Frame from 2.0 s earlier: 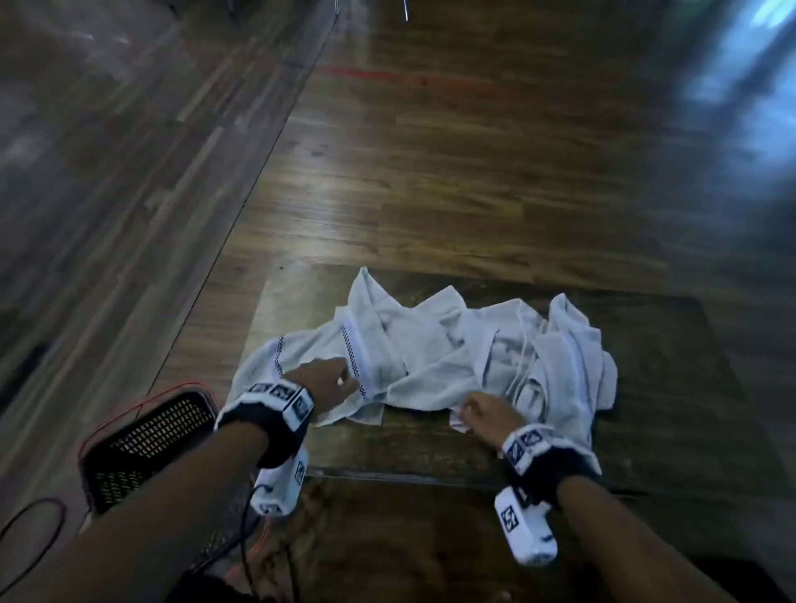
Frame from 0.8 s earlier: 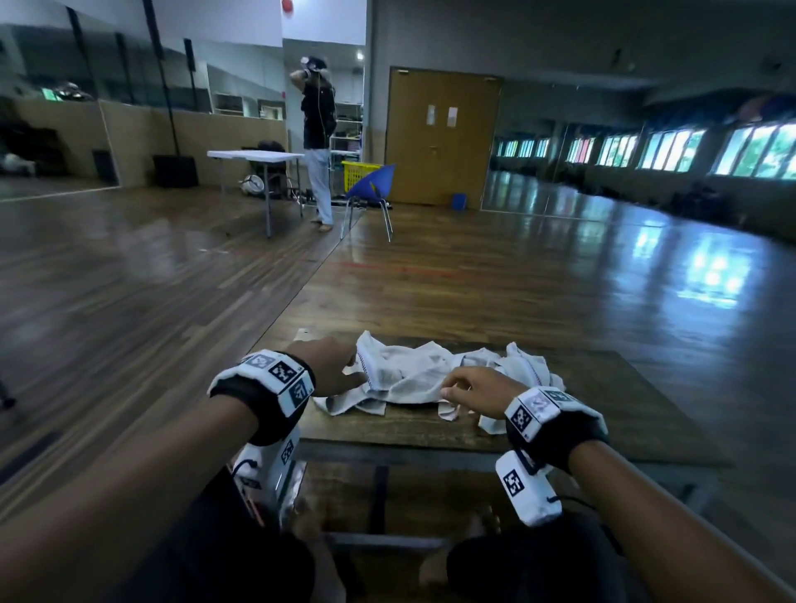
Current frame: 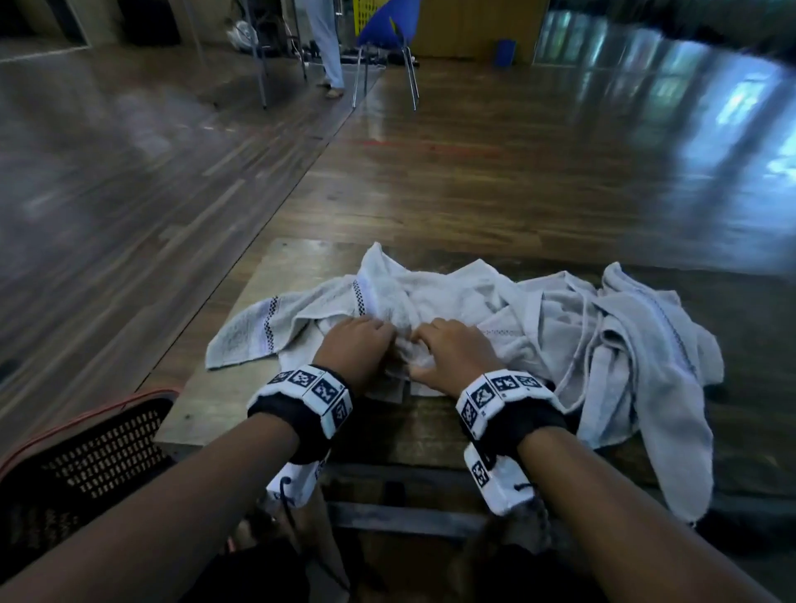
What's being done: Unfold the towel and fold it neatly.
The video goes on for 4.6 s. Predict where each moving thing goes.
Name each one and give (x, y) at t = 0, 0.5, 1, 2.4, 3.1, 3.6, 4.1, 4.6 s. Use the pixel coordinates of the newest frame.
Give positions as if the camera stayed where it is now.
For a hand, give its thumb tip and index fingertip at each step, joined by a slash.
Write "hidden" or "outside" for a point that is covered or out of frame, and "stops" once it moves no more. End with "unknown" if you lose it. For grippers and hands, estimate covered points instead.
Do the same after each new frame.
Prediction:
white towel with checkered stripe: (417, 308) (415, 327) (452, 274) (465, 258) outside (455, 222) (409, 377) (421, 376)
left hand: (389, 350)/(388, 339) (363, 321)/(364, 324) outside unknown
right hand: (405, 364)/(414, 339) (428, 344)/(423, 335) (571, 148)/(589, 110) outside unknown

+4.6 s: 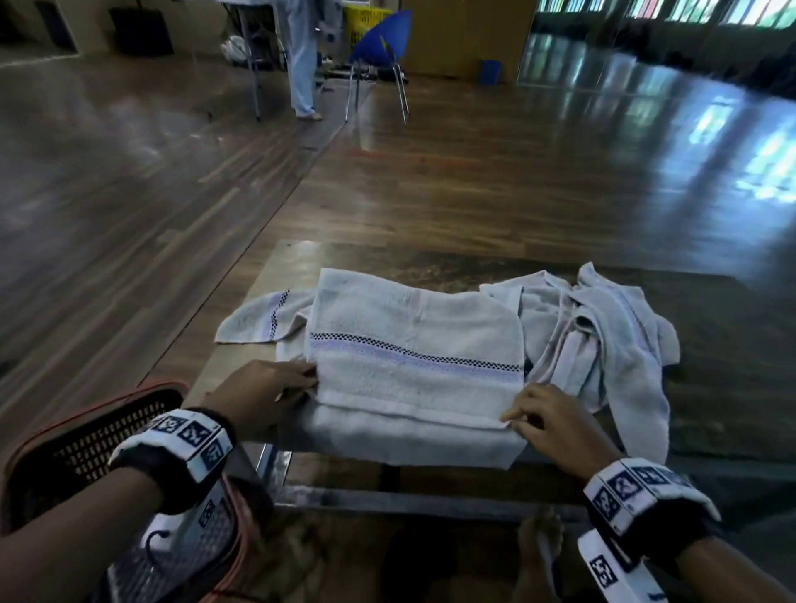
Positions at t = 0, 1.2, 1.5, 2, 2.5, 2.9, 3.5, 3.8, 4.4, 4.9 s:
white towel with checkered stripe: (417, 363) (413, 354) (413, 363) (413, 359) (415, 328) (516, 378) (517, 459) (483, 427) (423, 388) (415, 391)
left hand: (299, 402)/(319, 391) (308, 400)/(313, 396) (297, 422)/(309, 417) (301, 420)/(307, 419) (281, 325)/(286, 320) (247, 147)/(240, 150) (272, 316)/(241, 306) (297, 316)/(302, 305) (298, 348)/(307, 347) (300, 418)/(311, 409)
right hand: (510, 423)/(501, 425) (531, 418)/(519, 411) (526, 439)/(512, 430) (540, 452)/(526, 426) (578, 361)/(576, 347) outside (784, 334)/(771, 347) (680, 335)/(682, 340) (553, 370)/(546, 367) (537, 443)/(527, 430)

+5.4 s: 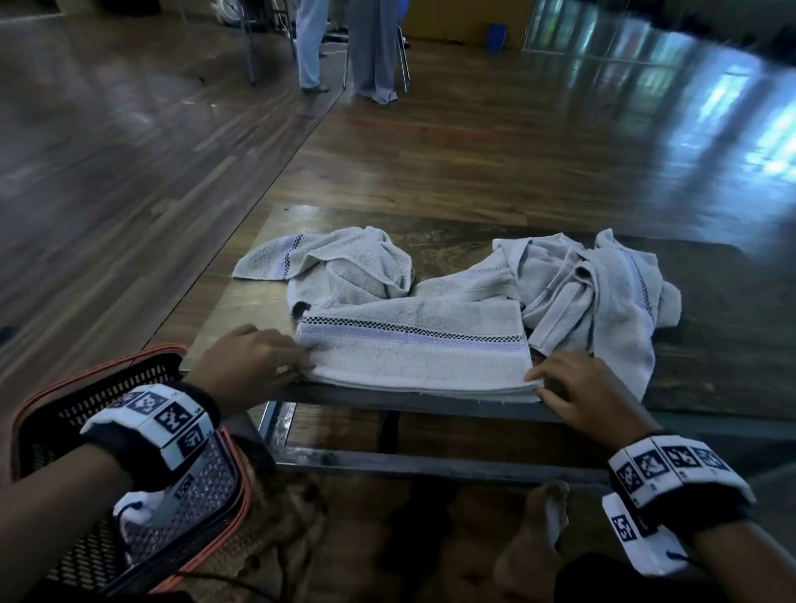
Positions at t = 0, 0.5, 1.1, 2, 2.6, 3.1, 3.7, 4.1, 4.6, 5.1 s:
white towel with checkered stripe: (414, 348) (419, 338) (442, 381) (419, 374) (419, 374) (404, 324) (403, 327) (449, 338) (473, 372) (434, 365)
left hand: (298, 380)/(311, 371) (290, 392)/(309, 368) (292, 312)/(297, 291) (321, 326)/(321, 322) (324, 321)/(330, 313) (318, 212)/(330, 193) (465, 415)/(463, 393) (517, 394)/(523, 375) (425, 356)/(416, 352) (377, 338)/(365, 349)
right hand: (537, 397)/(528, 384) (545, 398)/(532, 379) (599, 329)/(591, 322) (517, 342)/(518, 339) (517, 345)/(509, 336) (519, 339)/(511, 327) (513, 337)/(506, 327) (587, 319)/(570, 312) (511, 315)/(502, 309) (444, 295)/(444, 301)

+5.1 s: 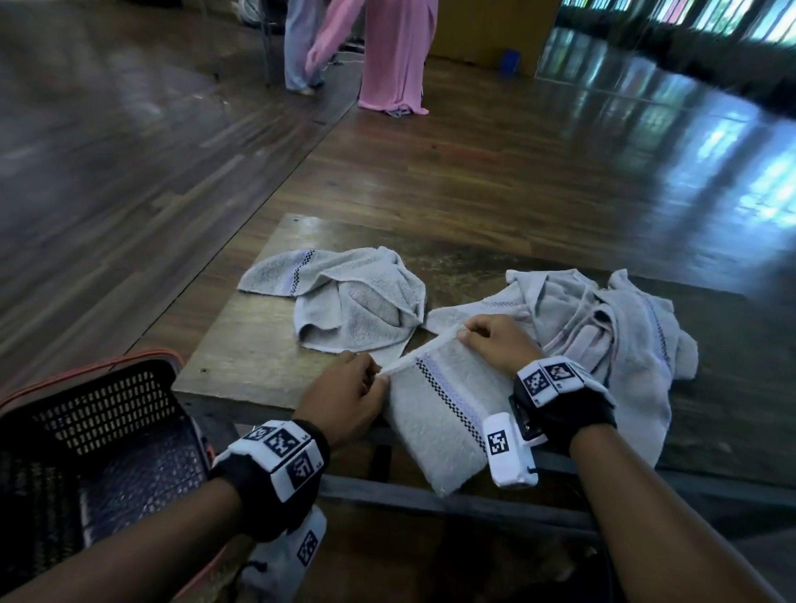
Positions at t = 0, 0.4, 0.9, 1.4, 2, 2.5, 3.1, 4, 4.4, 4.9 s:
white towel with checkered stripe: (445, 404) (440, 405) (428, 409) (429, 417) (430, 408) (430, 407) (431, 404) (428, 403) (432, 432) outside
left hand: (388, 372)/(375, 383) (388, 374)/(376, 372) (383, 329)/(387, 326) (391, 359)/(396, 355) (400, 354)/(413, 348) (386, 341)/(392, 344) (392, 342)/(396, 330) (379, 369)/(358, 375) (381, 401)/(369, 393) outside
right hand: (459, 328)/(458, 334) (451, 345)/(454, 333) (478, 359)/(475, 347) (471, 373)/(468, 360) (469, 359)/(469, 348) (470, 354)/(476, 354) (468, 348)/(465, 348) (461, 387)/(496, 419) (471, 422)/(483, 417) outside/(418, 572)

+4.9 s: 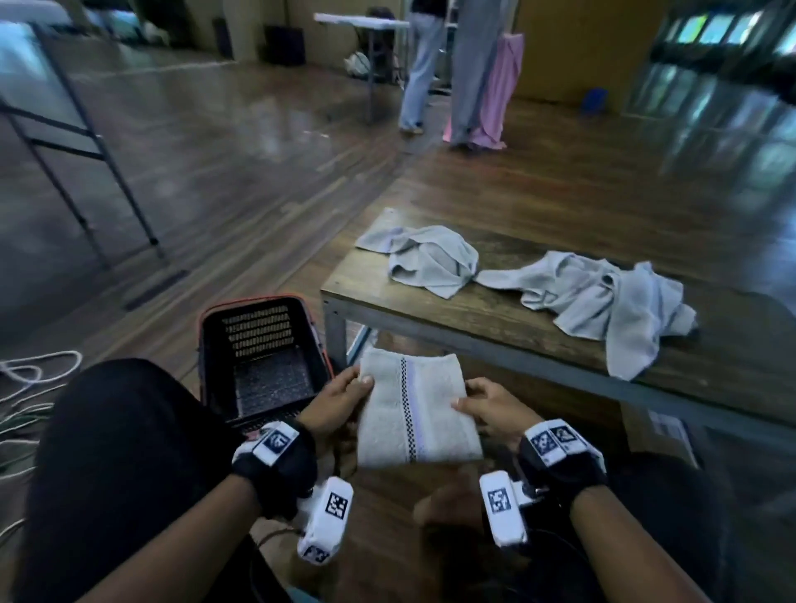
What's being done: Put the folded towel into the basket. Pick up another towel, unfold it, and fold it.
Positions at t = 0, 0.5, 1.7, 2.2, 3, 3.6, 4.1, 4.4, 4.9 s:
white towel with checkered stripe: (414, 408) (284, 402) (275, 377) (274, 377) (291, 380) (291, 380) (291, 380) (291, 380) hidden
white towel with checkered stripe: (425, 254) (425, 254) (425, 254) (425, 254) (425, 254) (425, 254) (432, 264) (442, 262) (505, 211)
left hand: (371, 379)/(379, 379) (235, 405)/(246, 395) (246, 371)/(240, 370) (259, 367)/(248, 355) (289, 267)/(272, 281) (421, 254)/(412, 256) (431, 245)/(439, 238) (433, 234)/(438, 233) (446, 116)/(451, 114)
right hand: (450, 400)/(454, 390) (321, 394)/(315, 382) (294, 362)/(298, 353) (280, 366)/(284, 350) (358, 290)/(368, 296) (473, 272)/(474, 275) (464, 260)/(461, 258) (483, 233)/(485, 235) (619, 59)/(604, 66)

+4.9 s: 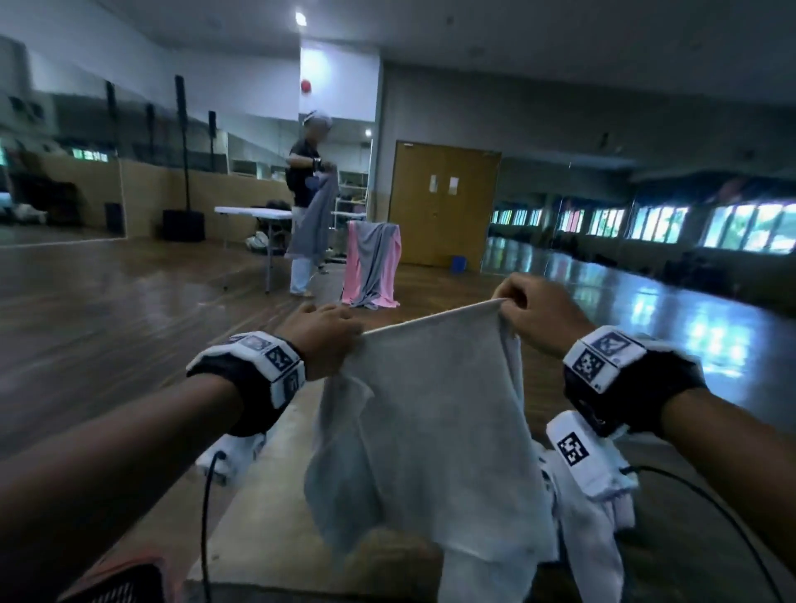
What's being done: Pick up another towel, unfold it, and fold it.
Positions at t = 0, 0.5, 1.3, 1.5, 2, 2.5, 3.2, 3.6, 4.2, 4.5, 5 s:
white towel with checkered stripe: (429, 441) (433, 412) (452, 421) (469, 438) (476, 463) (437, 478) (389, 456) (386, 547) (378, 533) stops
left hand: (348, 343)/(354, 340) (482, 206)/(484, 206) (436, 262)/(417, 280) (448, 323)/(434, 336) (396, 372)/(377, 377) (329, 323)/(311, 338) (311, 298)/(314, 299) (303, 512)/(307, 511) (297, 517)/(302, 514) (301, 488)/(303, 490) (278, 574)/(285, 569)
right hand: (506, 300)/(494, 304) (461, 251)/(466, 274) (459, 290)/(463, 290) (496, 266)/(503, 283) (579, 272)/(580, 282) (577, 330)/(585, 345) (506, 324)/(513, 324) (494, 545)/(496, 539) (454, 544)/(447, 539) (469, 519)/(458, 509) (468, 590)/(461, 584)

